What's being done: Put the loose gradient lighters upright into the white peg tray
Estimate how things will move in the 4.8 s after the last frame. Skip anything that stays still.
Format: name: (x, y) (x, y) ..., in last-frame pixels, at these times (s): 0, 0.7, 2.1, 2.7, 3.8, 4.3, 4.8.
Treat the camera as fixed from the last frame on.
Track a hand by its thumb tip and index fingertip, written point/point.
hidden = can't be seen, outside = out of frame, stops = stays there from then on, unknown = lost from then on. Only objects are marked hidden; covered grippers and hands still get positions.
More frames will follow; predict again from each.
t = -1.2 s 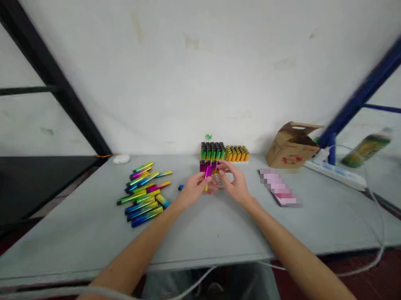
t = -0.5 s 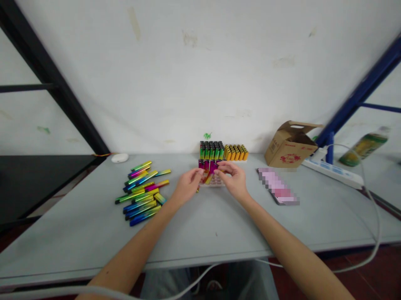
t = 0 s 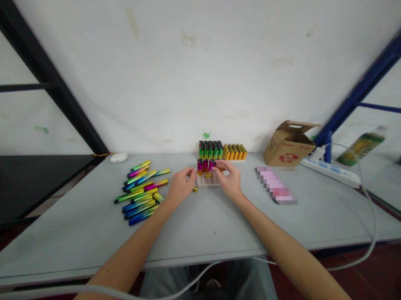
magenta-gold gradient lighter: (156, 185) (156, 185) (156, 185) hidden (199, 175) (214, 172) (222, 170)
blue-gold gradient lighter: (194, 189) (194, 189) (194, 189) (201, 192) stops
left hand: (196, 171)/(198, 175) (197, 173)/(199, 176) (181, 173)/(181, 171) (193, 179)/(189, 173) (204, 177)/(205, 171) (210, 183)/(211, 165) (211, 198)/(209, 193)
right hand: (214, 168)/(215, 163) (211, 168)/(209, 164) (221, 173)/(222, 172) (220, 174)/(222, 171) (211, 178)/(207, 177) (216, 168)/(215, 174) (218, 165)/(214, 166)

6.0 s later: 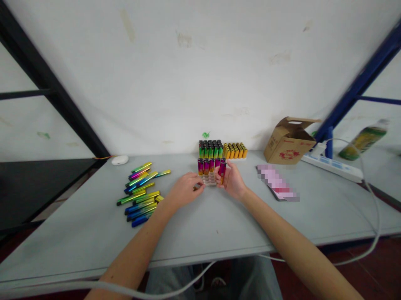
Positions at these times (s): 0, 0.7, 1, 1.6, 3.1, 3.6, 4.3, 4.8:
magenta-gold gradient lighter: (222, 170) (207, 177) (195, 172) (191, 175) (191, 177) (201, 177) (206, 181) (194, 175)
blue-gold gradient lighter: (196, 187) (183, 181) stops
left hand: (204, 186)/(203, 189) (211, 185)/(211, 182) (202, 174)/(204, 172) (190, 161)/(193, 180) (190, 164)/(197, 178) (201, 167)/(207, 180) (208, 173)/(210, 185) (189, 162)/(200, 178)
right hand: (225, 159)/(217, 172) (208, 181)/(208, 175) (218, 165)/(214, 170) (227, 162)/(222, 165) (226, 164)/(229, 168) (209, 172)/(205, 172) (210, 173)/(211, 184) (230, 161)/(228, 168)

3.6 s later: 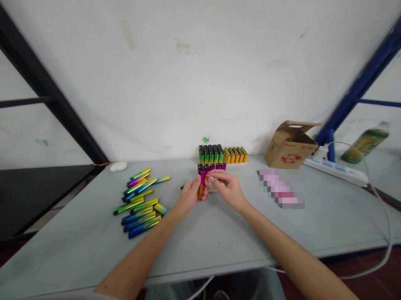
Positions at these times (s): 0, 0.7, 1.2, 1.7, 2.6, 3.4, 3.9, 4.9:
magenta-gold gradient lighter: (202, 184) (207, 188) (195, 181) (194, 183) (195, 185) (205, 176) (208, 179) (213, 173)
left hand: (202, 174)/(208, 187) (208, 180)/(210, 192) (189, 168)/(201, 185) (193, 173)/(195, 189) (194, 174)/(198, 189) (211, 181)/(209, 179) (213, 185)/(214, 184) (197, 182)/(200, 184)
right hand: (210, 178)/(205, 178) (210, 179)/(212, 191) (231, 166)/(229, 173) (222, 174)/(225, 168) (220, 176)/(224, 171) (217, 176)/(213, 168) (210, 179)/(212, 174) (217, 172)/(214, 169)

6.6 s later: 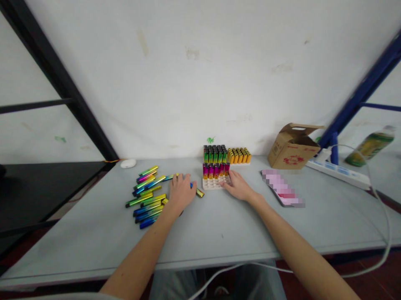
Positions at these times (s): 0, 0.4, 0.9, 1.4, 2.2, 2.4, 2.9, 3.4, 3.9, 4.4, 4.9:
magenta-gold gradient lighter: (145, 177) (145, 177) hidden hidden (196, 166) (209, 169) (211, 177) (210, 178) (215, 175) (216, 177) (217, 178)
left hand: (194, 181)/(190, 177) (190, 180)/(187, 176) (169, 170)/(162, 169) (156, 175)/(159, 171) (191, 167)/(188, 163) (203, 174)/(199, 170) (206, 185)/(208, 178) (204, 184)/(204, 182) (206, 184)/(210, 180) (209, 188)/(217, 181) (211, 190)/(218, 183)
right hand: (221, 182)/(223, 172) (221, 182)/(223, 172) (222, 181)/(224, 174) (222, 181)/(224, 174) (228, 171)/(225, 166) (219, 177)/(217, 171) (215, 179)/(214, 174) (216, 176)/(211, 181) (218, 173)/(212, 181) (221, 172)/(216, 179) (223, 174)/(219, 181)

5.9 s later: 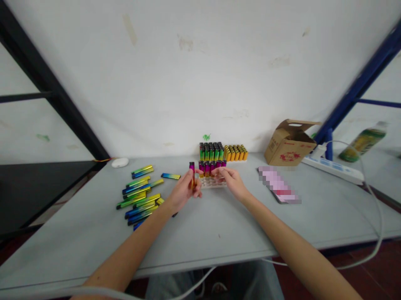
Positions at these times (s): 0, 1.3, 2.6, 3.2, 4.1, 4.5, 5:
magenta-gold gradient lighter: (192, 174) (188, 180) stops
left hand: (194, 169)/(202, 174) (186, 166)/(194, 182) (190, 172)/(190, 187) stops
right hand: (219, 167)/(213, 174) (226, 168)/(223, 170) stops

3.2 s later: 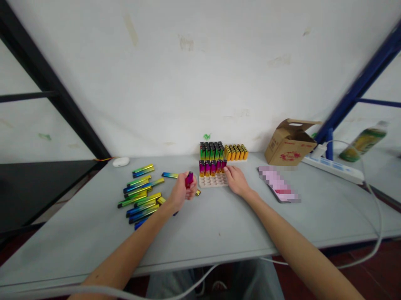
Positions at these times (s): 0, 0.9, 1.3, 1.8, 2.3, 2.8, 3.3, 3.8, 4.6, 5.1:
magenta-gold gradient lighter: (189, 181) (189, 181) (190, 181) (190, 181) (194, 175) (203, 178) (222, 166) (220, 168) stops
left hand: (191, 171)/(191, 186) (190, 169)/(191, 187) (191, 174)/(192, 187) (190, 173)/(192, 187) (197, 172)/(197, 177) (208, 181)/(207, 179) (204, 180)/(202, 179) (201, 180)/(200, 182) stops
right hand: (225, 168)/(223, 170) (224, 168)/(222, 171) (223, 169)/(223, 171) (223, 169)/(223, 172) (228, 167)/(223, 162) (210, 180)/(209, 174) (226, 164)/(227, 158) (223, 169)/(223, 164) stops

